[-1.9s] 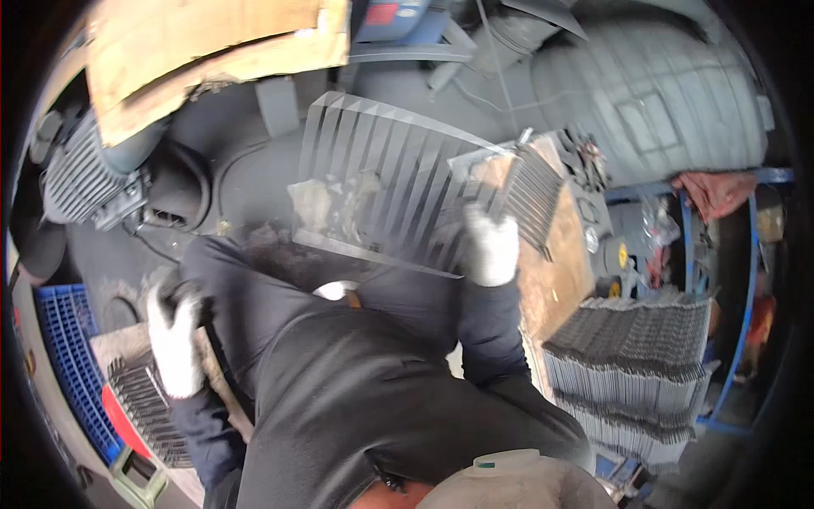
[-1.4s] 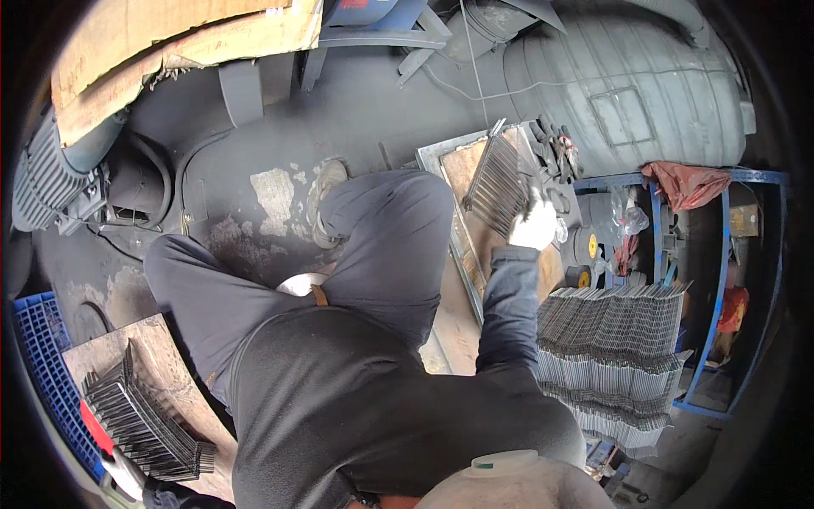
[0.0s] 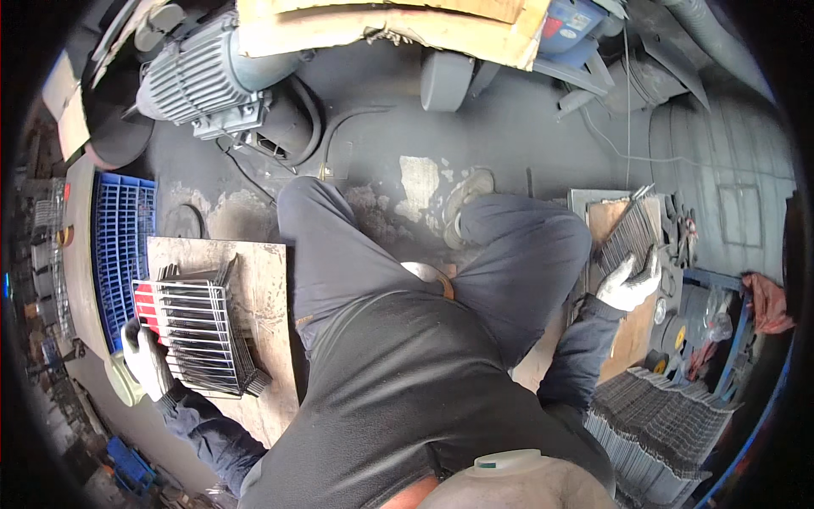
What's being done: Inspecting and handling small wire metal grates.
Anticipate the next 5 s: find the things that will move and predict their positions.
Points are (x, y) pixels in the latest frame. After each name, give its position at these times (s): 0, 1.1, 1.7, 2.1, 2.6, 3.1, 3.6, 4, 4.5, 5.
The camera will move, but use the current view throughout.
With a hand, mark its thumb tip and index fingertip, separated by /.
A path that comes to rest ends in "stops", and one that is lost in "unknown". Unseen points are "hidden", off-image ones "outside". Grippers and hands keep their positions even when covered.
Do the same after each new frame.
wire metal grate: (182, 331) (469, 165) (442, 172) (484, 175) (484, 175) (484, 188) (487, 187) (372, 182) (412, 203) (437, 170)
left hand: (141, 326)/(142, 319) (426, 143)/(420, 143) (398, 147)/(390, 147) (426, 147)/(421, 141) (429, 143)/(422, 149) (435, 142)/(434, 149) (436, 132)/(438, 142) (320, 161)/(322, 164) (389, 198)/(372, 168) (372, 174)/(367, 174)
right hand: (633, 253)/(656, 249) (514, 151)/(518, 141) (486, 150)/(490, 140) (518, 146)/(517, 136) (522, 141)/(518, 137) (534, 174)/(529, 158) (535, 159)/(527, 151) (419, 158)/(413, 151) (440, 215)/(436, 183) (512, 200)/(518, 180)

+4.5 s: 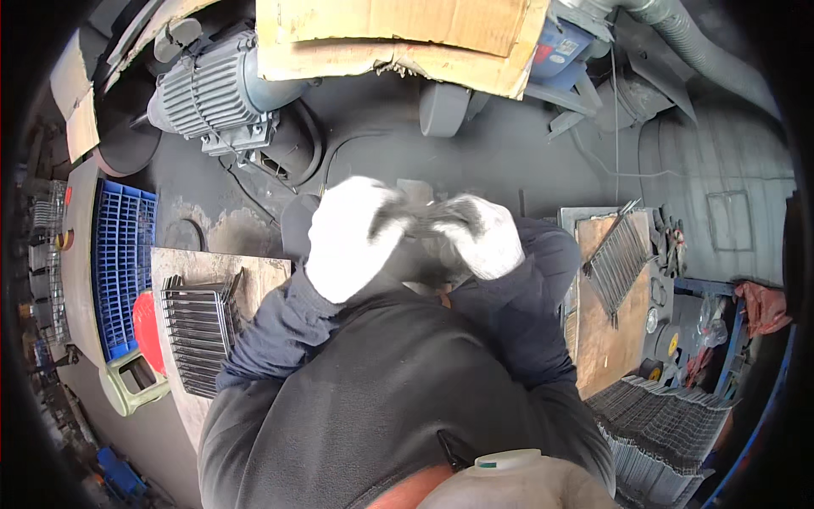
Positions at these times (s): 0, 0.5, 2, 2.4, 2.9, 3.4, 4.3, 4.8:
wire metal grate: (415, 223) (440, 193) (451, 186) (466, 185) (465, 183) (464, 184) (425, 186) (365, 197)
left hand: (396, 218)/(383, 190) (379, 195)/(374, 195) (407, 173)/(402, 172) (429, 171)/(423, 166) (423, 170)/(416, 162) (422, 171)/(415, 168) (399, 167)/(397, 172) (324, 186)/(326, 189)
right hand: (441, 234)/(438, 204) (506, 219)/(513, 201) (488, 176)/(491, 169) (509, 177)/(513, 167) (504, 177)/(506, 168) (501, 172)/(503, 166) (489, 180)/(485, 179) (421, 178)/(415, 172)

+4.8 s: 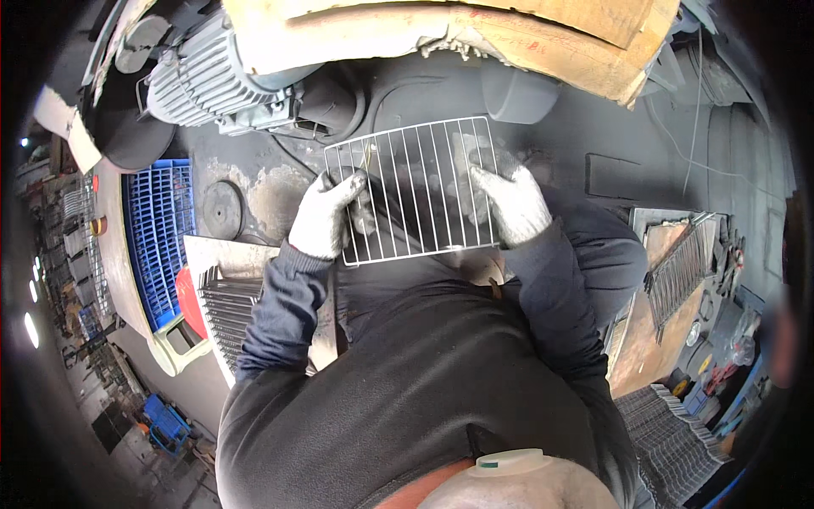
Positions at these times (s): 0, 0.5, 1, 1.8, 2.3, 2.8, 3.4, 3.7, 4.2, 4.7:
wire metal grate: (412, 191) (431, 240) (503, 190) (499, 220) (482, 238) (511, 182) (454, 171) (553, 228) (693, 294) (688, 264)
left hand: (361, 178)/(365, 179) (372, 226)/(372, 218) (443, 156)/(447, 165) (433, 210)/(432, 197) (416, 239)/(409, 222) (465, 179)/(447, 166) (410, 169)/(402, 167) (467, 215)/(465, 204) (442, 221)/(443, 217) (426, 229)/(427, 226)
right hand: (481, 170)/(474, 158) (500, 215)/(494, 205) (572, 176)/(561, 172) (575, 226)/(574, 197) (545, 249)/(546, 234) (567, 185)/(573, 168) (500, 155)/(506, 140) (621, 241)/(623, 216) (710, 320)/(722, 312) (665, 277)/(678, 265)

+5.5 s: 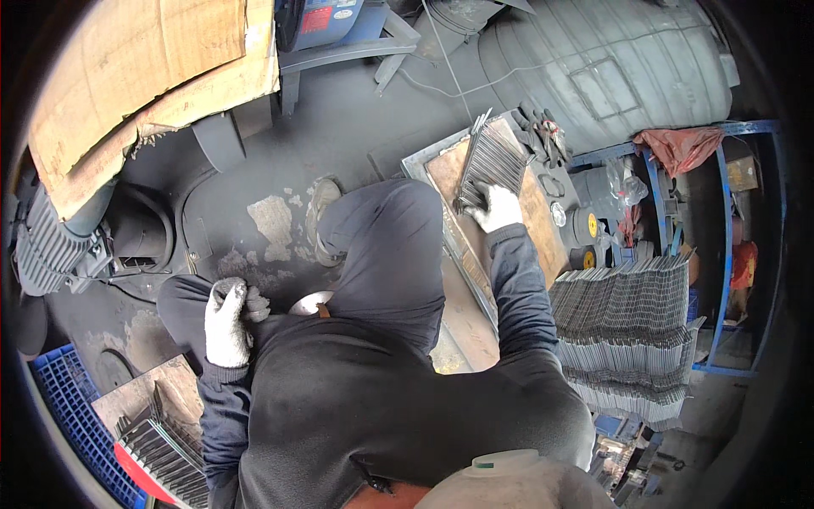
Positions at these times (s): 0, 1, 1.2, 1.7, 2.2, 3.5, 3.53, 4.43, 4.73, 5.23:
wire metal grate: (493, 165) (494, 171) (491, 170) (494, 170) (485, 166) (487, 182) stops
wire metal grate: (161, 456) (161, 456) (161, 456) (161, 456) (161, 456) (186, 454) (186, 444) (301, 185) (249, 218) (243, 230)
left hand: (238, 286)/(240, 285) (243, 290)/(244, 288) (241, 291)/(242, 290) (247, 288)/(249, 287) (178, 368)/(163, 349) (145, 475)/(130, 464) (145, 464)/(128, 451) (250, 197)/(247, 200) (201, 229)/(202, 235) (197, 236)/(198, 243)
right hand: (472, 207)/(478, 184) (479, 206)/(490, 198) (465, 213)/(486, 197) (464, 220)/(479, 195) (467, 208)/(475, 192) (271, 244)/(265, 177) (240, 287)/(225, 208) (329, 154)/(331, 144) (272, 175)/(275, 162) (260, 185)/(263, 171)

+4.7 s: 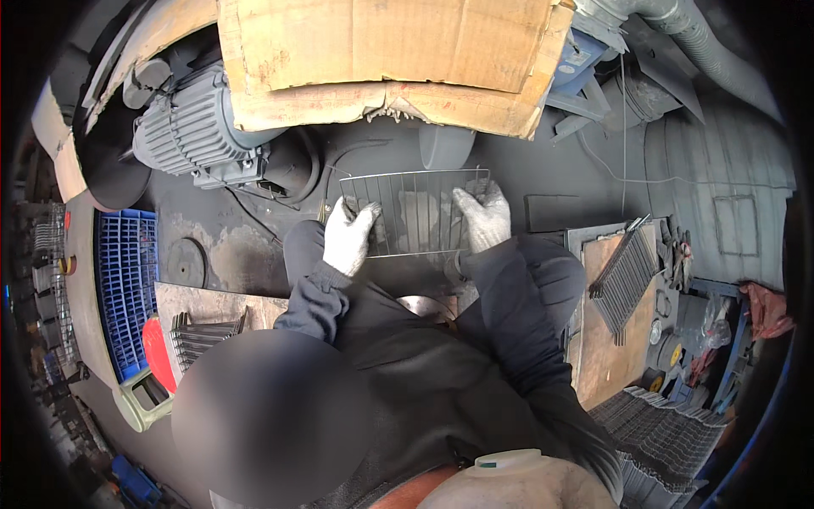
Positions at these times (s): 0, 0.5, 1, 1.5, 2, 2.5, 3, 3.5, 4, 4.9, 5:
wire metal grate: (416, 213) (405, 219) (407, 219) (403, 223) (415, 225) (425, 221) (459, 225) (361, 288) (417, 216) (438, 214) (444, 214)
left hand: (376, 205)/(372, 210) (370, 210)/(366, 215) (372, 208)/(369, 212) (370, 215)/(366, 217) (379, 214)/(376, 217) (377, 205)/(387, 204) (412, 203)/(423, 206) (338, 275)/(327, 260) (371, 240)/(363, 228) (402, 203)/(395, 204) (409, 201)/(403, 202)
right hand: (463, 192)/(470, 181) (450, 196)/(456, 184) (450, 194)/(456, 182) (448, 196)/(455, 182) (457, 190)/(460, 186) (480, 213)/(475, 198) (520, 208)/(513, 191) (377, 263)/(385, 211) (477, 250)/(477, 223) (479, 199)/(485, 188) (487, 201)/(494, 191)

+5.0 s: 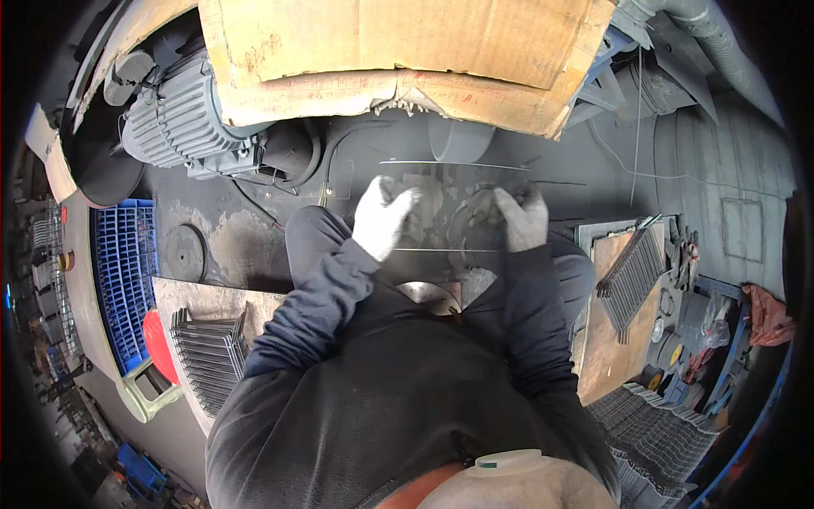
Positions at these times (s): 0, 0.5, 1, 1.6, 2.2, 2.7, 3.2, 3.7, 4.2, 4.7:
wire metal grate: (453, 206) (419, 208) (411, 209) (434, 215) (467, 221) (394, 227) (429, 257) (436, 237) (429, 192) (442, 242)
left hand: (416, 193)/(410, 193) (387, 196)/(379, 199) (378, 196)/(373, 201) (395, 190)/(392, 189) (428, 202)/(431, 195) (332, 209)/(338, 205) (378, 260)/(375, 244) (387, 242)/(375, 233) (395, 197)/(383, 197) (393, 225)/(388, 222)
right hand: (499, 193)/(506, 182) (465, 189)/(473, 173) (462, 188)/(468, 177) (493, 206)/(492, 195) (533, 218)/(530, 202) (449, 206)/(441, 197) (488, 261)/(489, 245) (495, 228)/(498, 212) (472, 171)/(478, 158) (518, 222)/(507, 208)

